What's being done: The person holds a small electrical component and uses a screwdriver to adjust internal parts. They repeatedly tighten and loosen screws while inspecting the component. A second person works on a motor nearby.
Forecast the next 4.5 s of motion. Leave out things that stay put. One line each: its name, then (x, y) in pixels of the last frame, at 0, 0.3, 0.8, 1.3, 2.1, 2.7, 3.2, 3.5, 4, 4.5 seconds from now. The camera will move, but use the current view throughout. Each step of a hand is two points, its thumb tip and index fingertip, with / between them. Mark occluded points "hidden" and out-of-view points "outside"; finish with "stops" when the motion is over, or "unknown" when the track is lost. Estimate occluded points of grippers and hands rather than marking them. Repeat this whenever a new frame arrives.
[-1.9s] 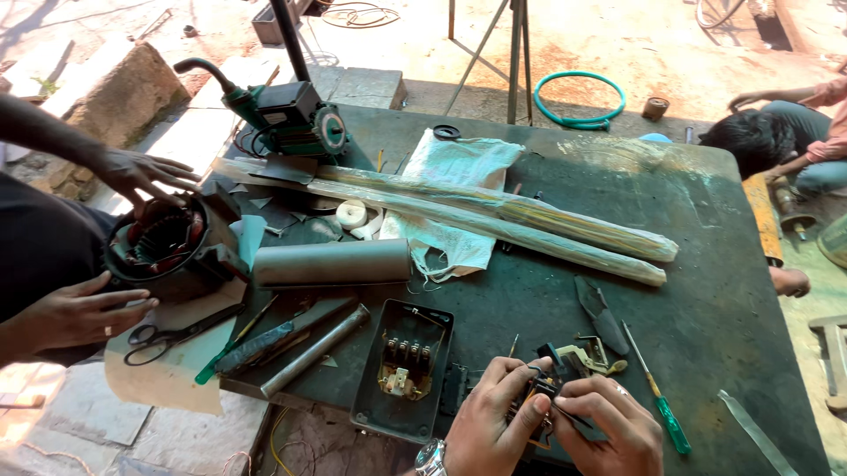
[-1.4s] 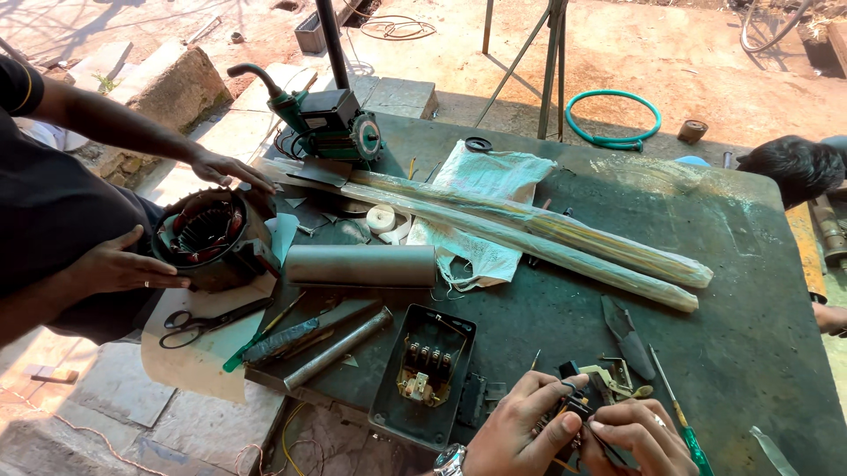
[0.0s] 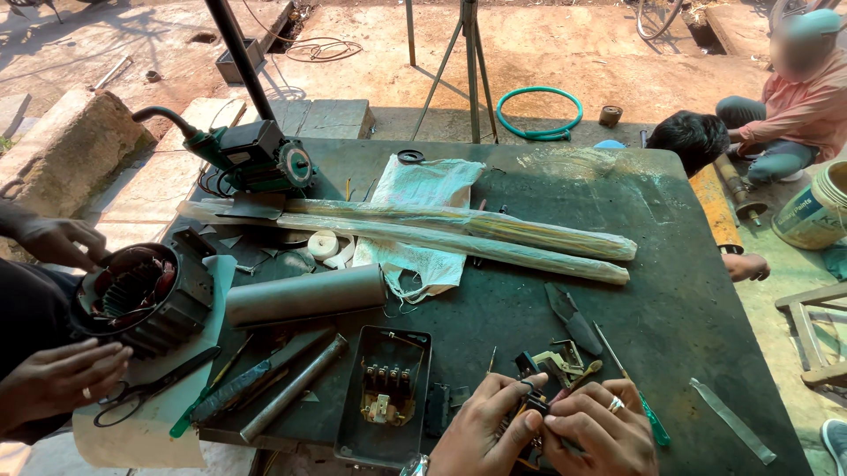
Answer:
small black electrical switch component: (535, 416) (528, 420) (527, 415) (529, 415) (526, 403) (527, 406) (520, 405) (516, 405) (514, 405) (509, 404)
left hand: (533, 414)/(536, 383) (526, 412)/(531, 379) (514, 409)/(522, 381) (507, 408)/(521, 379) (510, 405)/(514, 370) (512, 409)/(518, 373) (506, 405)/(511, 377) (503, 404)/(508, 378) (501, 399)/(507, 379) (504, 394)/(510, 376)
right hand: (542, 423)/(558, 426) (532, 426)/(549, 428) (549, 435)/(566, 435) (553, 427)/(570, 437) (551, 421)/(564, 428) (551, 416)/(569, 428) (544, 412)/(553, 425) (539, 414)/(550, 425) (542, 415)/(547, 424) (540, 412)/(539, 422)

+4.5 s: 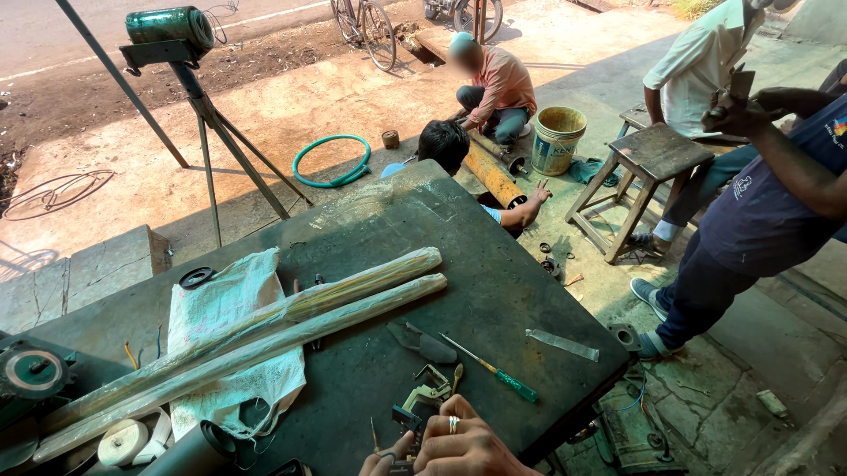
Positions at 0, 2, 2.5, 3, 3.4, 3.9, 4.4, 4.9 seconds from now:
small black electrical switch component: (404, 468) hidden hidden hidden outside outside outside outside
right hand: (415, 473)/outside (755, 186)/(758, 188) (761, 189)/(763, 181) (675, 329)/(673, 304) outside/(407, 473) outside outside outside

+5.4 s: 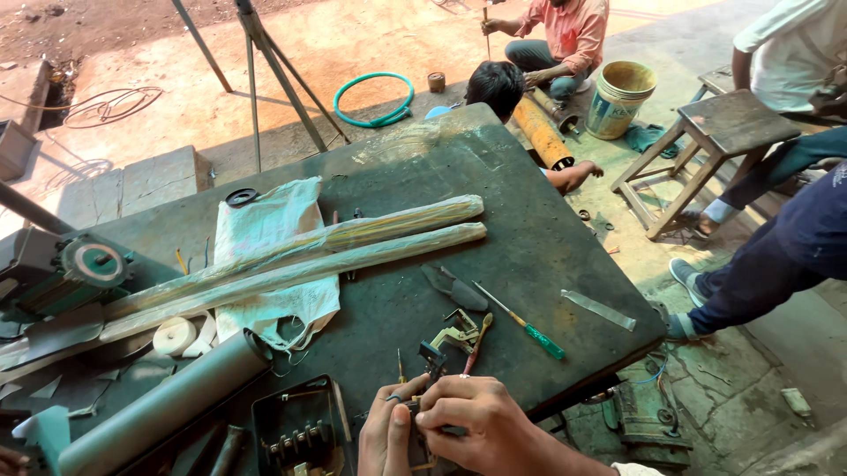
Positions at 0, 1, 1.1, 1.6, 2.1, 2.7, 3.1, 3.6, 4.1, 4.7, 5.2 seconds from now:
small black electrical switch component: (416, 426) (403, 416) (402, 420) (402, 419) (409, 421) (412, 424) (410, 425) (404, 421) (400, 418) (398, 413) (400, 408)
right hand: (425, 436)/(427, 426) (418, 428)/(418, 422) (414, 432)/(415, 427) (409, 430)/(408, 420) (415, 432)/(415, 416) (420, 436)/(421, 427) (415, 435)/(423, 430) (417, 433)/(420, 428) (411, 425)/(415, 426) (409, 418)/(409, 417) (408, 415)/(415, 415)

